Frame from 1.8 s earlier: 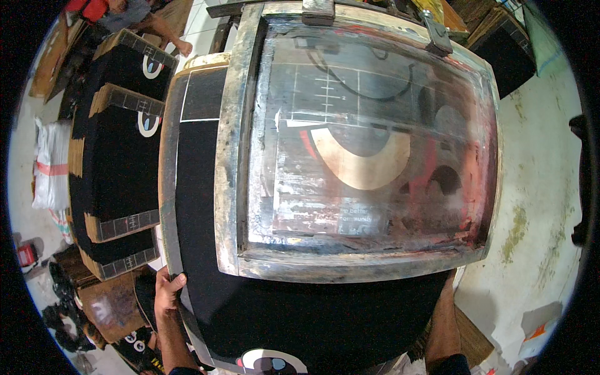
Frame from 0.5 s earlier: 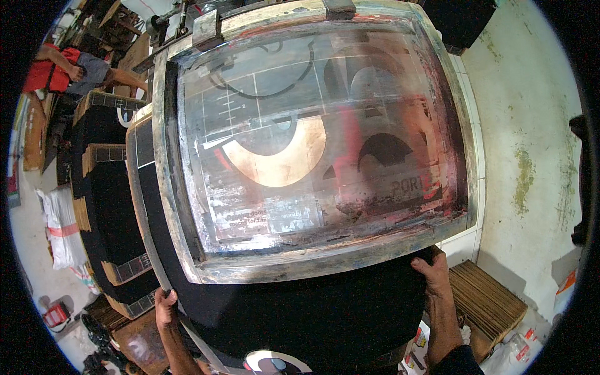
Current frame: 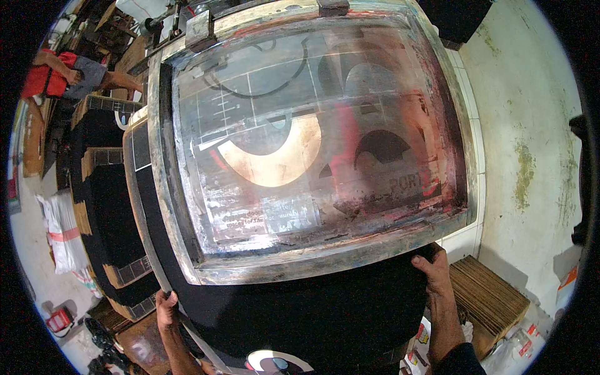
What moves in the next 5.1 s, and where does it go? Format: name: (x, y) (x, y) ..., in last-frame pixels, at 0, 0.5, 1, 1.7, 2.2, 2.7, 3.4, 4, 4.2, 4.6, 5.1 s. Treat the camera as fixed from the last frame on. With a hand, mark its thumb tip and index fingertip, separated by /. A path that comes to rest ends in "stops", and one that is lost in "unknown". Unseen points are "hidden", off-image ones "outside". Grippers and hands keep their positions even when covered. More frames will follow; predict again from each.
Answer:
metal-framed printing screen: (311, 139) (311, 139) (308, 121) outside outside outside outside (314, 122) (313, 121) (311, 127) (311, 135)
left hand: (176, 290)/(174, 284) (178, 288)/(174, 277) (188, 289)/(164, 283) (216, 342)/(206, 343) (217, 342)/(207, 344) (216, 336)/(204, 337) (215, 327)/(203, 328) (215, 296)/(176, 289) (238, 276)/(181, 255) stops
right hand: (412, 259)/(422, 240) (411, 258)/(443, 250) (337, 263)/(345, 239) unknown

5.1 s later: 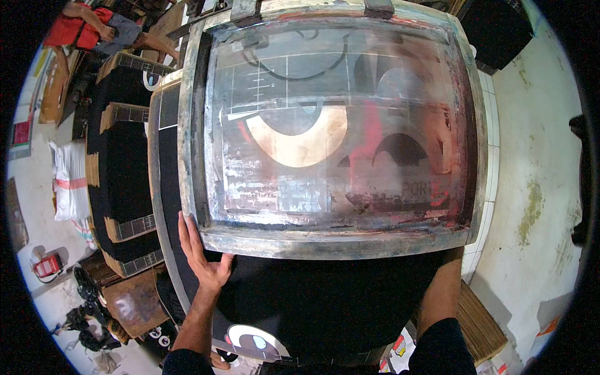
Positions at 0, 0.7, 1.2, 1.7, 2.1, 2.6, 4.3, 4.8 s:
left hand: (237, 247)/(188, 216) (235, 251)/(190, 225) (236, 255)/(205, 230) (239, 252)/(210, 228) (236, 250)/(205, 224) (234, 259)/(163, 238) (193, 301)/(183, 300) (192, 297)/(184, 300)
right hand: (475, 199)/(457, 182) (471, 230)/(459, 213) (471, 235)/(461, 223) (473, 233)/(463, 221) (451, 244)/(442, 238) (464, 243)/(460, 224) unknown

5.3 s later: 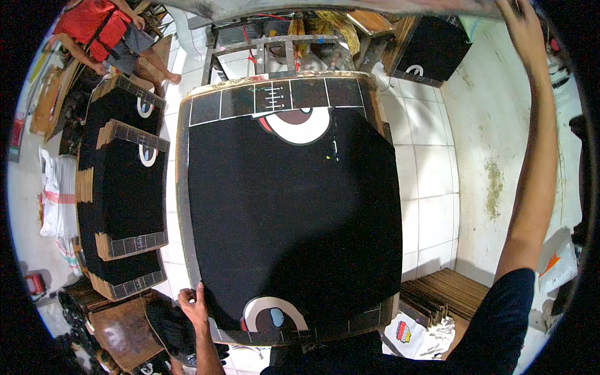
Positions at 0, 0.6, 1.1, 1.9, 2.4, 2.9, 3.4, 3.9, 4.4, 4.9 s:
metal-framed printing screen: hidden (322, 120) (318, 125) (314, 124) stops
left hand: (200, 286)/(192, 293) (187, 220)/(176, 213) (221, 118)/(211, 102) (237, 135)/(213, 104) (232, 138)/(217, 103) (234, 135)/(213, 105) (229, 135)/(211, 102) (229, 140)/(213, 103) (229, 140)/(212, 104) (237, 147)/(212, 103)

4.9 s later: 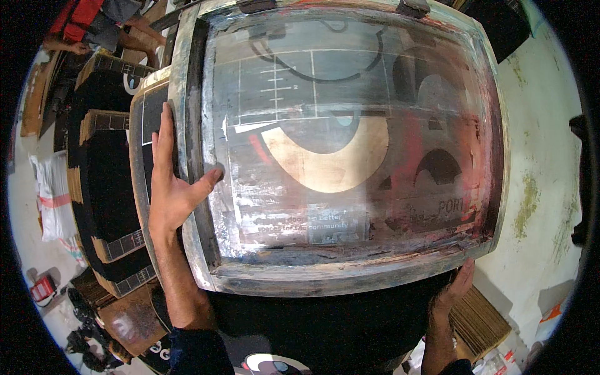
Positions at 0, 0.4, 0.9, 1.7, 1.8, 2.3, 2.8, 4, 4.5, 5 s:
metal-framed printing screen: (347, 141) (347, 142) (349, 130) (356, 126) (355, 125) (350, 131) stops
board with black printed shirt: (300, 248) (300, 248) (300, 248) (300, 248) (300, 248) (300, 248) (304, 249) (308, 239) stops
left hand: (217, 180)/(170, 105) (216, 173)/(170, 105) (308, 235)/(271, 167) (207, 239)/(170, 216) (205, 240)/(177, 218) (201, 241)/(166, 220) (160, 250)/(166, 245) (156, 196)/(176, 192) (152, 197)/(174, 193) (138, 217)/(163, 216)
right hand: (466, 263)/(463, 254) (466, 264)/(462, 254) (461, 253)/(454, 245) (484, 236)/(476, 228) (483, 235)/(474, 227) (501, 234)/(505, 223) (434, 266)/(437, 246) (445, 257)/(450, 242) (442, 259)/(450, 240) (456, 248)/(449, 238)

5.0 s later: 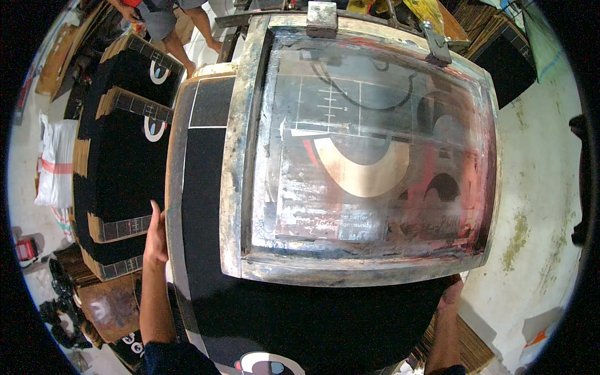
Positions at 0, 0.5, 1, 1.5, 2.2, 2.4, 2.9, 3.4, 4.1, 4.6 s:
metal-framed printing screen: (370, 152) (370, 152) (370, 152) (372, 158) (379, 148) (382, 143) (402, 151) stops
board with black printed shirt: (319, 246) (318, 249) (325, 248) (420, 335) stops
left hand: (158, 199)/(182, 205) (176, 244)/(172, 233) (175, 242)/(166, 221) (282, 274)/(266, 252) (286, 269)/(279, 248) (270, 233)/(251, 207) (249, 196)/(217, 173) (230, 165)/(210, 148) (237, 160)/(215, 143) (246, 155)/(225, 132)
right hand: (449, 269)/(443, 261) (445, 255)/(441, 247) (449, 273)/(447, 261) (472, 261)/(461, 250) (445, 214)/(468, 200) (442, 212)/(467, 197) (438, 210)/(466, 194) (430, 207)/(456, 195) (419, 199)/(446, 182) (427, 187)/(456, 172)

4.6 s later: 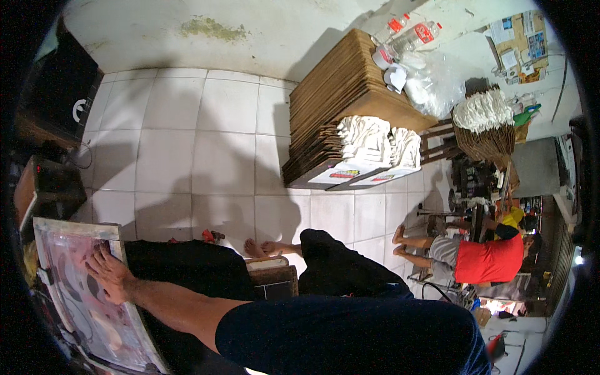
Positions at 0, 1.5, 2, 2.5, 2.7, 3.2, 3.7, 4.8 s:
left hand: (145, 360)/(140, 369) (147, 363)/(140, 372) (153, 366)/outside stops
right hand: (102, 291)/(86, 264) (104, 296)/(91, 268) (109, 292)/(95, 266) stops

